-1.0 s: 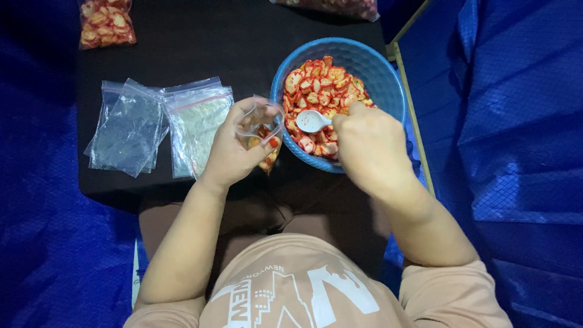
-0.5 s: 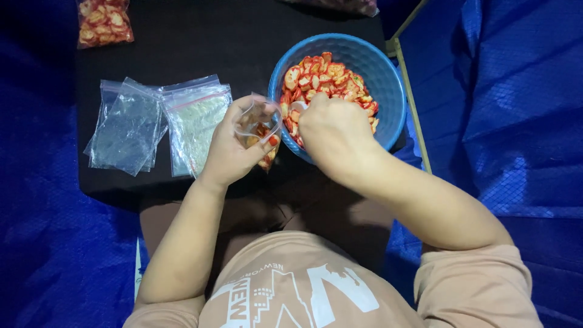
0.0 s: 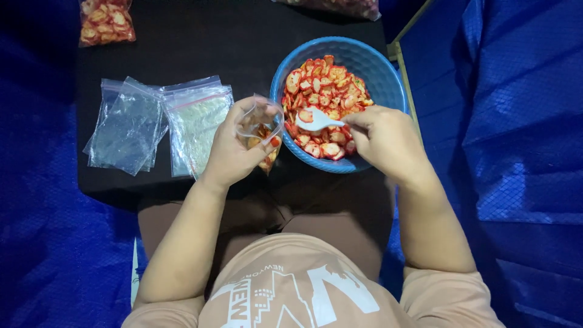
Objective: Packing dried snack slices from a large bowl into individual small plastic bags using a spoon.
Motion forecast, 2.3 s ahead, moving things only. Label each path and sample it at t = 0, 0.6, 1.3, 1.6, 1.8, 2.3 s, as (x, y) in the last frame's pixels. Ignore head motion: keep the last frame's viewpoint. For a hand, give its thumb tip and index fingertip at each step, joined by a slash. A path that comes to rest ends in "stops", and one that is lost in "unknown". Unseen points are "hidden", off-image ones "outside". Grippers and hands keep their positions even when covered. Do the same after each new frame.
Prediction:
white plastic spoon: (326, 121) (294, 91) (326, 124) stops
small clear zip bag partly filled with snack slices: (261, 133) (263, 132) (247, 134) (233, 143) (239, 131) (234, 115)
left hand: (283, 140)/(265, 101) (283, 139)/(265, 102) (270, 137)/(245, 105) (262, 144)/(219, 109) (234, 168)/(209, 108) (241, 152)/(231, 113)
right hand: (354, 129)/(346, 124) (339, 105)/(322, 100) (313, 155)/(320, 132) (239, 176)/(247, 129) (244, 163)/(242, 128) (245, 138)/(241, 106)

